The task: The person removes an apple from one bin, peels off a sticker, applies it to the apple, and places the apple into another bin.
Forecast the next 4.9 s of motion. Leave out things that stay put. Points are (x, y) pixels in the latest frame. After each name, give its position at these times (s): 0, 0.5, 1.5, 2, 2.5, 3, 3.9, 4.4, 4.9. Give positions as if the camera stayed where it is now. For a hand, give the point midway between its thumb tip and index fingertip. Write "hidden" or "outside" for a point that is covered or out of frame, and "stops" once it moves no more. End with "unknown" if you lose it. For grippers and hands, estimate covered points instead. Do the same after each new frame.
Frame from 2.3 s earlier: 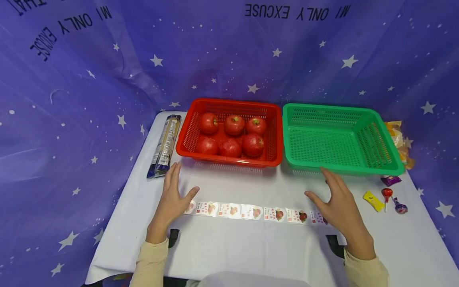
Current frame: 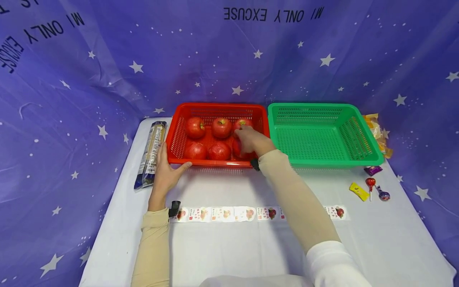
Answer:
red apple: (240, 147) (240, 147) (236, 146) (239, 142) (275, 175) (283, 186) stops
right hand: (236, 145) (238, 146) (232, 144) (237, 142) (279, 178) (287, 190) (286, 190) (298, 191) (341, 202)

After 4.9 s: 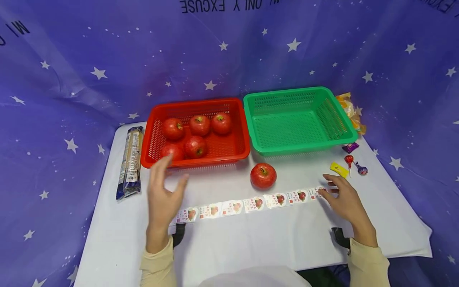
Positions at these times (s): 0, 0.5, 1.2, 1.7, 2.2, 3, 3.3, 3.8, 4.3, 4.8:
white strip of fruit stickers: (243, 206) (243, 206) (242, 205) (245, 208) (246, 208) (244, 211) (244, 212) (236, 215) (235, 212) (227, 218)
white fruit sticker: (318, 193) (318, 193) (320, 187) (323, 183) (325, 185) (323, 189) (323, 189) (321, 191) (320, 193) (321, 198)
left hand: (182, 166) (308, 203) (320, 185) (323, 178) (327, 178) (327, 178) (327, 178) (325, 178) (323, 181) (322, 182)
right hand: (321, 185) (325, 190) (325, 187) (330, 179) (332, 178) (330, 180) (330, 181) (330, 188) (328, 198) (331, 204)

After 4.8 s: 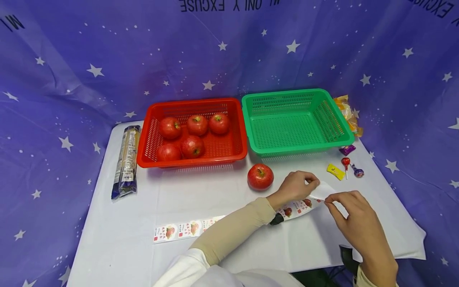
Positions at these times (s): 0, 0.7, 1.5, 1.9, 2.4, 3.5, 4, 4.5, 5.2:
red apple: (260, 177) (260, 177) (260, 177) (259, 177) (256, 177) (252, 177) (251, 177) (251, 178) (251, 174)
white strip of fruit stickers: (224, 219) (241, 232) stops
white fruit sticker: (318, 200) (315, 192) (276, 183) (271, 181) (265, 184) (259, 191) (258, 186) (257, 184) (253, 176)
left hand: (320, 184) (308, 186) (258, 177) (260, 176) (255, 172) (251, 170) (251, 170) (250, 169) (247, 165)
right hand: (328, 205) (326, 193) (284, 181) (278, 177) (267, 177) (257, 179) (256, 173) (256, 166) (256, 171)

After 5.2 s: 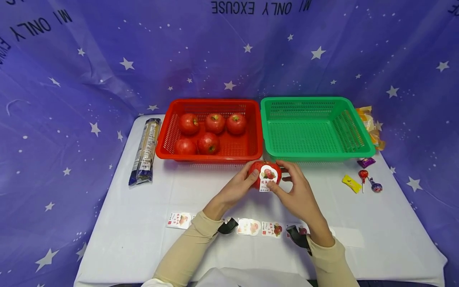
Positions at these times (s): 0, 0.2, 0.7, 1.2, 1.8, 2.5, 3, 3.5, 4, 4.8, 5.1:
red apple: (265, 175) (267, 176) (267, 179) (268, 180) (267, 172) (284, 148) (300, 119) (298, 119) (296, 128) (296, 132) (297, 132)
white fruit sticker: (268, 178) (268, 179) (271, 181) (270, 181) (268, 171) (288, 146) (297, 117) (295, 117) (295, 131) (298, 137) (296, 137)
left hand: (262, 166) (262, 167) (266, 176) (267, 177) (266, 170) (260, 175) (242, 200) (236, 202) (226, 199) (172, 203) (171, 209)
right hand: (271, 173) (272, 175) (275, 174) (267, 182) (267, 174) (284, 149) (300, 120) (301, 118) (297, 126) (299, 132) (266, 153)

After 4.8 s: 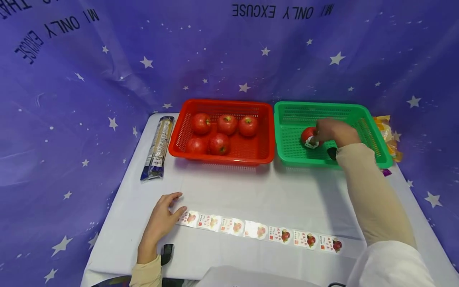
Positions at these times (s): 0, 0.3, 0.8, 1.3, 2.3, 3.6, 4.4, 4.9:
red apple: (219, 143) (219, 143) (219, 143) (219, 143) (219, 144) (265, 186) (260, 189) (260, 189)
white strip of fruit stickers: (263, 231) (262, 232) (251, 219) (262, 221) stops
left hand: (182, 202) (181, 208) (180, 206) (171, 156) unknown
right hand: (313, 138) (279, 158) (246, 217) (233, 153) (214, 142) (267, 184) (263, 184) (263, 184)

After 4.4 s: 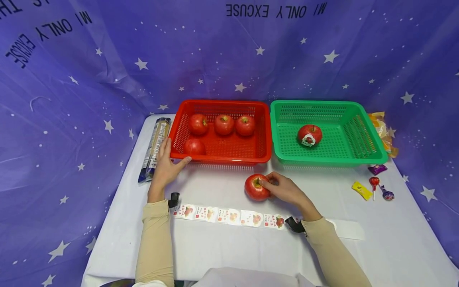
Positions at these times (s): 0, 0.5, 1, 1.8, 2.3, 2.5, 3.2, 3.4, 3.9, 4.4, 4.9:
white strip of fruit stickers: (260, 219) (260, 219) (260, 219) (254, 211) (254, 209) (241, 211) (252, 212) stops
right hand: (261, 183) (260, 183) (293, 184) (311, 205) (318, 204) (315, 206) (315, 208) (317, 206) (322, 197) (322, 191) (319, 190)

